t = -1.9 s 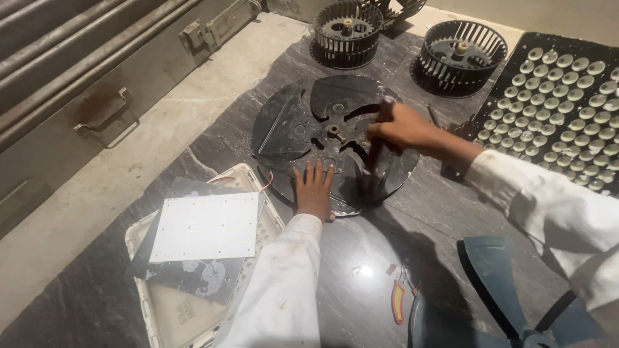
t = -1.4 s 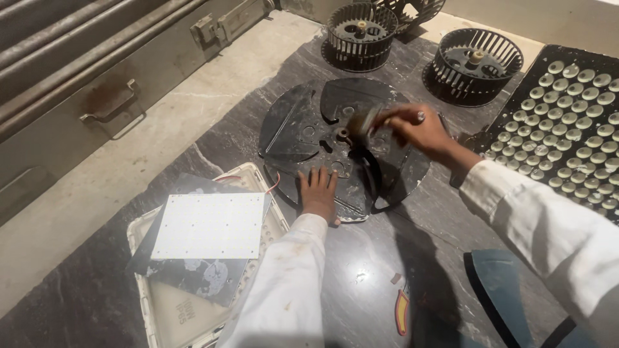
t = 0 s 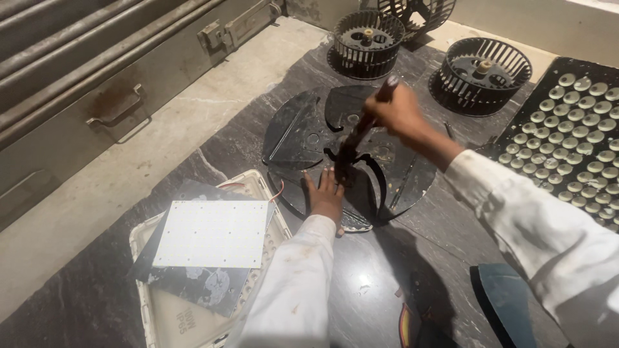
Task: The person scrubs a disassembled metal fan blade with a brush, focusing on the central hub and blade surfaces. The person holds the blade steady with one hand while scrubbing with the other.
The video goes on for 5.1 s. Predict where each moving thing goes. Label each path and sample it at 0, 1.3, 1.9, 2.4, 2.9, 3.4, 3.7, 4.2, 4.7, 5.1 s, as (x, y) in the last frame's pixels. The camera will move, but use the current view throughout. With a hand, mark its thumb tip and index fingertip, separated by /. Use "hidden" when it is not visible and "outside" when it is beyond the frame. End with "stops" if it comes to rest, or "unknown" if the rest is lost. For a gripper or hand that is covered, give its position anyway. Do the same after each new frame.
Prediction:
black metal fan blade: (348, 147) (360, 109) (340, 96) (368, 155) (370, 150) stops
brush with dark red handle: (364, 126) (464, 94) (475, 45) (411, 137) (399, 167) (397, 161) (418, 136) (420, 169) (436, 180) (426, 176)
left hand: (337, 239)/(341, 184) (365, 131)/(365, 129) (273, 86)/(294, 96) (353, 203)/(355, 215) (348, 214)/(336, 166) (355, 235)/(342, 178) (352, 233)/(340, 177) (347, 232)/(339, 178) (334, 227)/(333, 171) (326, 226)/(331, 168)
right hand: (370, 110)/(371, 113) (487, 67)/(484, 82) (508, 36)/(480, 44) (414, 120)/(411, 135) (386, 159)/(392, 162) (390, 156)/(395, 169) (403, 137)/(400, 146) (409, 174)/(416, 182) (428, 179)/(434, 191) (409, 176)/(413, 190)

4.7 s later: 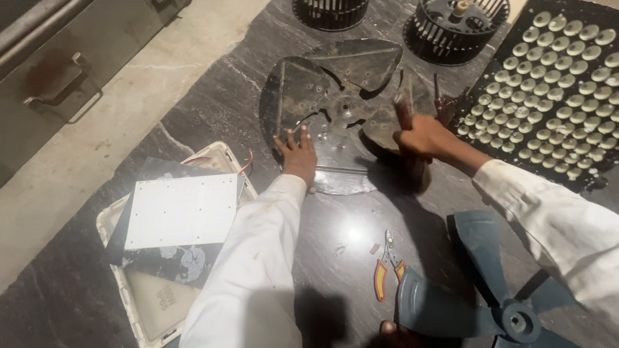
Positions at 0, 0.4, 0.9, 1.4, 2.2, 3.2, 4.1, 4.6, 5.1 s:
brush with dark red handle: (410, 137) (400, 134) (370, 123) (389, 123) (366, 121) (378, 120) (340, 151) (333, 152) (333, 144)
left hand: (312, 192)/(308, 135) (305, 192)/(305, 133) (306, 189)/(307, 133) (305, 191)/(308, 132) (307, 192)/(307, 135) (308, 189)/(309, 133) (313, 191)/(285, 130) (312, 193)/(292, 134) (290, 188)/(298, 140)
right hand: (402, 137)/(408, 149) (383, 135)/(387, 149) (364, 117)/(360, 130) (376, 121)/(375, 134) (359, 125)/(360, 135) (364, 123)/(368, 135) (331, 159)/(332, 167) (333, 164)/(322, 164) (328, 150)/(321, 152)

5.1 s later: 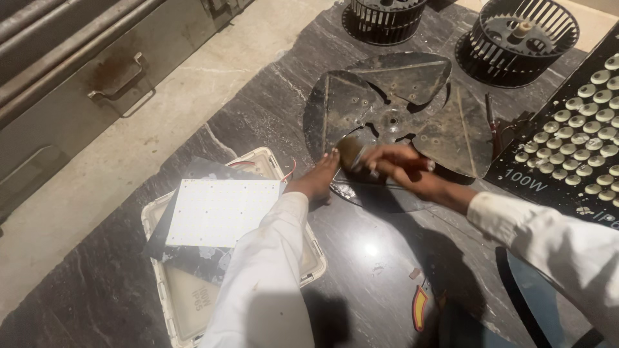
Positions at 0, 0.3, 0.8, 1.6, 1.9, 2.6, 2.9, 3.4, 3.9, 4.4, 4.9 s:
brush with dark red handle: (379, 159) (389, 188) (393, 153) (400, 175) (404, 145) (388, 149) (377, 177) (390, 159) (395, 139) (405, 143) (431, 178)
left hand: (325, 199)/(337, 151) (322, 194)/(338, 148) (317, 182)/(337, 148) (313, 176)/(337, 148) (321, 180)/(337, 149) (331, 164)/(334, 144) (333, 172)/(334, 146) (334, 180)/(335, 144) (333, 171)/(334, 146) (332, 171)/(334, 145) (330, 185)/(334, 147)
right hand: (374, 165)/(365, 166) (386, 186)/(378, 190) (385, 154)/(377, 159) (400, 199)/(393, 187) (399, 149)/(388, 155) (382, 151)/(378, 157) (371, 183)/(366, 187) (383, 165)/(378, 167) (386, 141)/(390, 156) (392, 134)/(394, 153) (413, 177)/(419, 196)

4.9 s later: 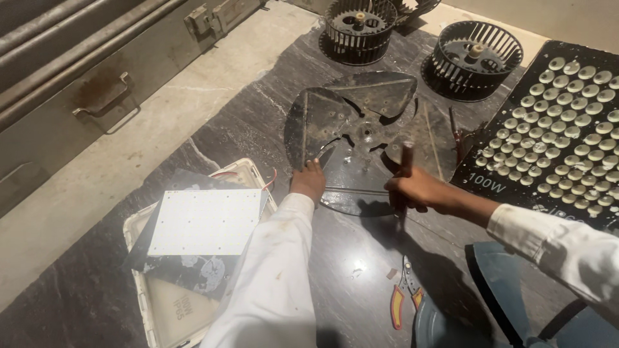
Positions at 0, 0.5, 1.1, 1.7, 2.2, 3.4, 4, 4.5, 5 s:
brush with dark red handle: (403, 184) (399, 157) (385, 140) (384, 129) (392, 132) (376, 129) (379, 121) (379, 123) (389, 120)
left hand: (312, 196)/(315, 159) (312, 181)/(314, 157) (313, 181)/(315, 158) (313, 182)/(314, 157) (313, 185)/(315, 157) (311, 187)/(314, 158) (314, 180)/(314, 155) stops
right hand: (388, 184)/(393, 201) (389, 158)/(393, 170) (374, 141)/(378, 150) (377, 123)/(379, 134) (385, 131)/(391, 142) (378, 136)/(370, 134) (379, 125)/(369, 117) (378, 124)/(370, 120) (385, 126)/(381, 124)

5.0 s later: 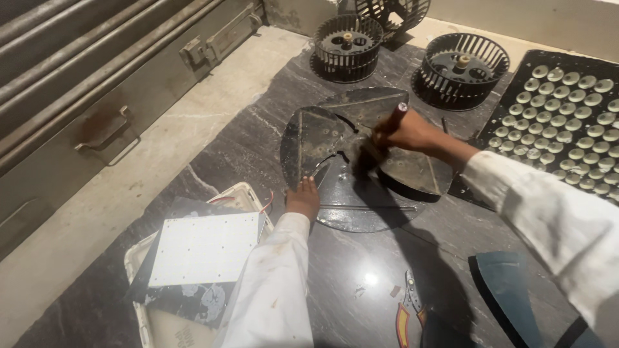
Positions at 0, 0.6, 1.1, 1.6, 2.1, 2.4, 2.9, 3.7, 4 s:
brush with dark red handle: (382, 135) (383, 142) (368, 159) (374, 136) (392, 141) (392, 142) (398, 147) (401, 138) (400, 140)
right hand: (379, 141)/(375, 139) (379, 150)/(373, 149) (363, 167)/(359, 158) (371, 143)/(370, 139) (388, 148)/(388, 149) (388, 140)/(387, 143) (393, 143)/(392, 146) (395, 135)/(397, 139) (393, 136)/(396, 140)

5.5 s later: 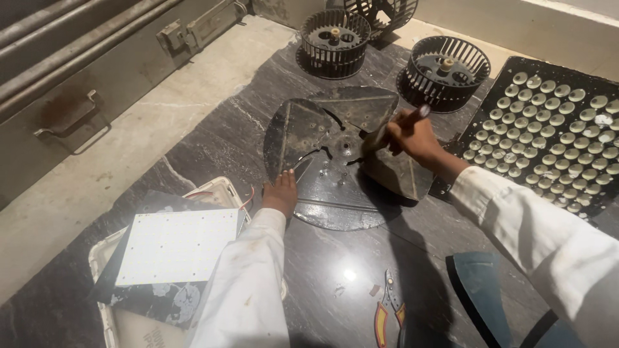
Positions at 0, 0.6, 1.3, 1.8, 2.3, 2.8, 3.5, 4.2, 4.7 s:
brush with dark red handle: (392, 131) (391, 127) (392, 133) (395, 135) (386, 143) (387, 137) (399, 141) (404, 165) (383, 169)
left hand: (287, 199)/(291, 168) (287, 201)/(292, 168) (288, 196)/(291, 167) (286, 197)/(290, 167) (285, 198)/(288, 167) (285, 191)/(284, 165) (335, 221)/(334, 182) (367, 233)/(368, 200) (331, 217)/(325, 209)
right hand: (390, 125)/(390, 127) (390, 121)/(394, 127) (382, 131)/(385, 131) (387, 132)/(391, 133) (382, 141)/(387, 141) (381, 135)/(384, 135) (387, 145)/(386, 154) (402, 170)/(395, 167) (373, 177)/(363, 168)

